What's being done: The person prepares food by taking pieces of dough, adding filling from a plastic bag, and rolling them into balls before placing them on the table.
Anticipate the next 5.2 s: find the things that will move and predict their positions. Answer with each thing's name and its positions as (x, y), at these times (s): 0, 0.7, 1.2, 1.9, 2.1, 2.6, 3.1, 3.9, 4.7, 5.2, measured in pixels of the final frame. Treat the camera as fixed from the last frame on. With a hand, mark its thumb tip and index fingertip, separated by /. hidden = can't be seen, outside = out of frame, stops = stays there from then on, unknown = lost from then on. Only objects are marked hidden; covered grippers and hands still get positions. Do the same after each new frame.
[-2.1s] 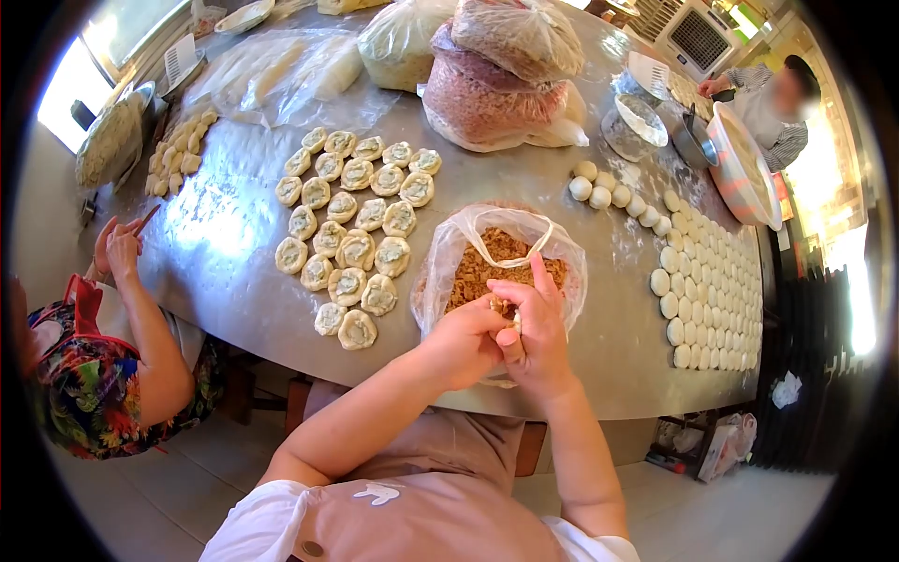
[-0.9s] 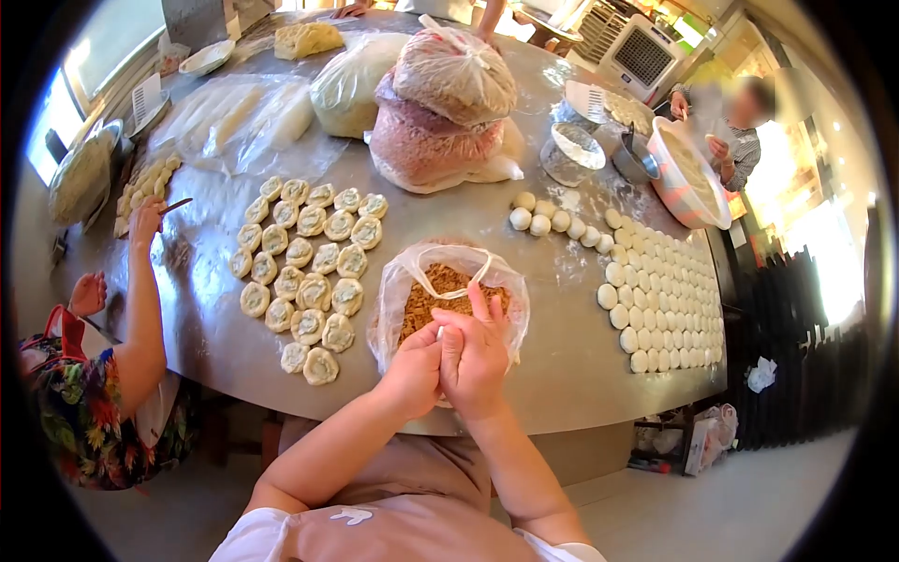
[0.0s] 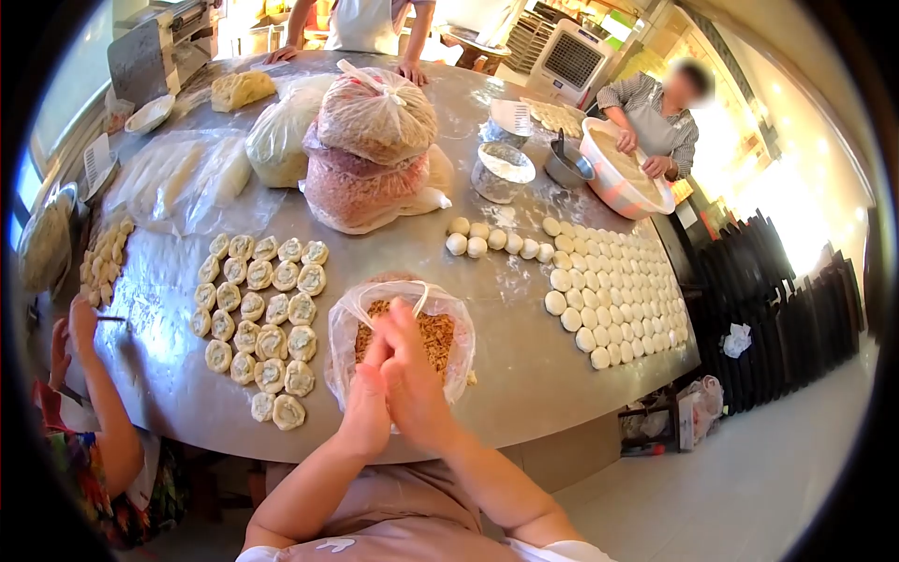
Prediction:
filled dough piece: (384, 369) (361, 376) (356, 378) (363, 395) (376, 381) (499, 260) (488, 251) stops
filled dough piece: (263, 406) (263, 406) (263, 406) (263, 406) (263, 406) (263, 406) (263, 406) (263, 406) (260, 418) (352, 392)
left hand: (369, 366)/(385, 320) (317, 333)/(353, 363) (326, 349)/(370, 344) (348, 360)/(398, 375) (320, 344)/(380, 324) (249, 357)/(276, 326) (270, 350)/(297, 333) (242, 419)/(234, 405) (270, 416)/(247, 404) (360, 383)/(368, 369)
right hand: (392, 356)/(393, 317) (367, 383)/(380, 340) (361, 389)/(359, 351) (392, 375)/(354, 370) (409, 359)/(371, 364) (508, 244)/(496, 266) (491, 233)/(489, 259) (519, 263)/(512, 271) (393, 387)/(392, 358) (406, 368)/(405, 354)

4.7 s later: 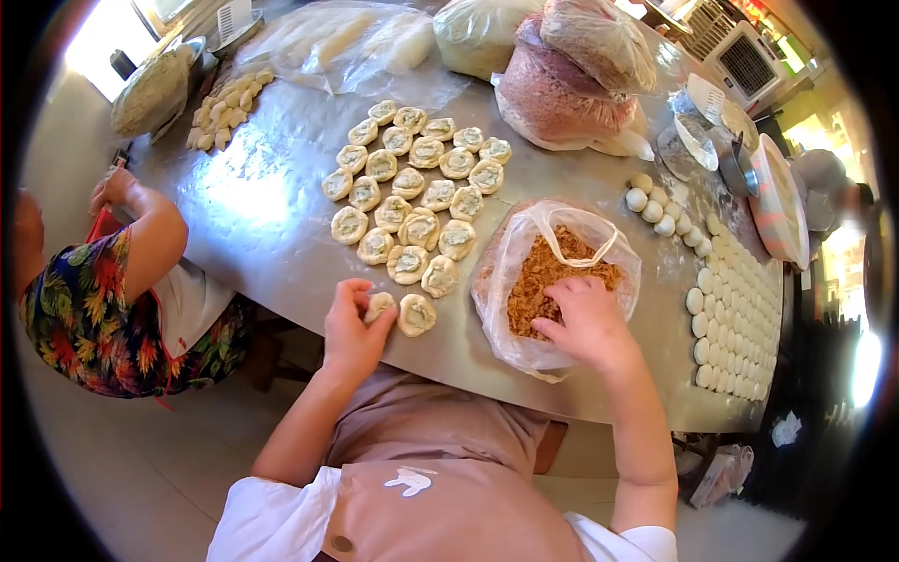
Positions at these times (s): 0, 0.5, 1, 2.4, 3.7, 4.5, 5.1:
filled dough piece: (378, 308) (521, 318) (555, 310) (551, 290) (592, 304) (601, 309) (557, 305)
left hand: (391, 309)/(368, 289) (538, 312)/(547, 299) (548, 273)/(572, 273) (559, 275)/(569, 268) (583, 305)/(598, 278) (589, 303)/(606, 286) (539, 240)/(563, 266)
right hand: (544, 323)/(552, 292) (562, 308)/(564, 292) (563, 295)/(563, 274) (582, 299)/(598, 280) (647, 287)/(614, 255) (644, 265)/(649, 226) (554, 308)/(569, 266)

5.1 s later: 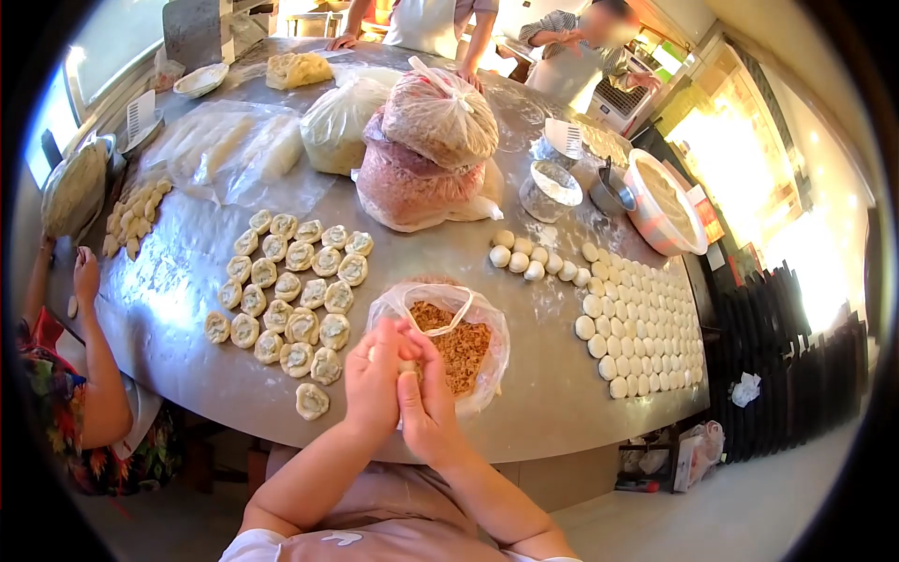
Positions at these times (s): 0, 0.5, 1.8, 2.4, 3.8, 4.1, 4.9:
filled dough piece: (409, 371) (410, 378) (408, 398) (410, 396) (424, 398) (463, 384) (548, 278)
left hand: (380, 322)/(410, 338) (374, 355)/(423, 330) (402, 387)/(440, 353) (405, 379)/(439, 390) (421, 370)/(453, 372) (402, 382)/(426, 330) (305, 356)/(315, 335)
right hand: (401, 375)/(414, 336) (427, 377)/(404, 360) (438, 394)/(396, 383) (420, 404)/(402, 369) (463, 383)/(414, 372) (499, 359)/(456, 366) (553, 256)/(545, 285)

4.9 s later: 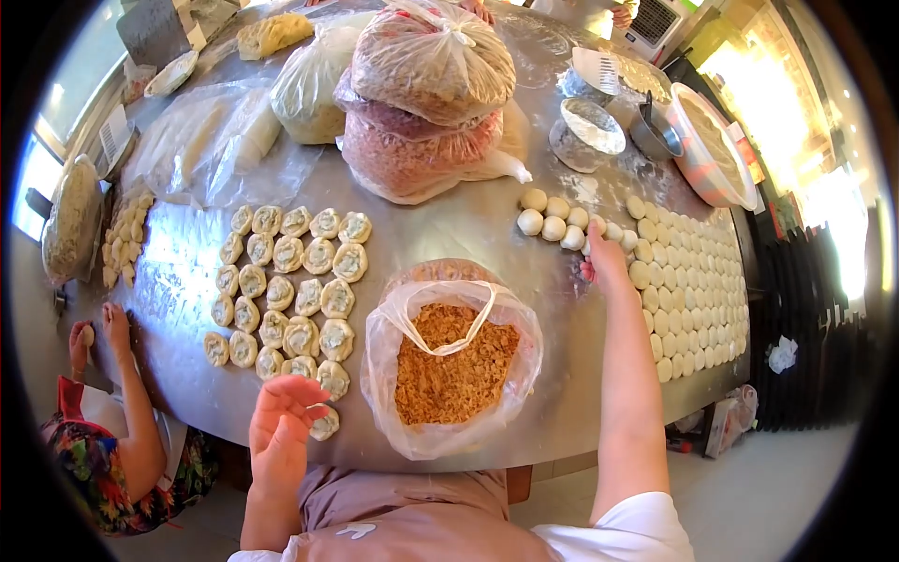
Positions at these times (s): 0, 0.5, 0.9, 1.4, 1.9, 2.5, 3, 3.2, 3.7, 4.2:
filled dough piece: (323, 423) (323, 423) (323, 423) (324, 428) (431, 411) (441, 381) (430, 373) (429, 377) (433, 381) (445, 400)
left hand: (283, 420)/(297, 379) (240, 410)/(238, 386) (285, 430)/(261, 412) (326, 433)/(317, 417) (433, 405)/(447, 398) (419, 358)/(450, 348) (424, 360)/(437, 349) (422, 357)/(438, 346) (432, 367)/(446, 356) (442, 387)/(463, 372)
right hand: (595, 219)/(586, 253) (630, 262)/(612, 272) (462, 397)/(473, 380) (446, 393)/(457, 339) (463, 384)/(465, 367) (444, 391)/(436, 365) (470, 374)/(469, 349) (447, 407)/(453, 385) (443, 398)/(445, 383) (417, 440)/(450, 371)

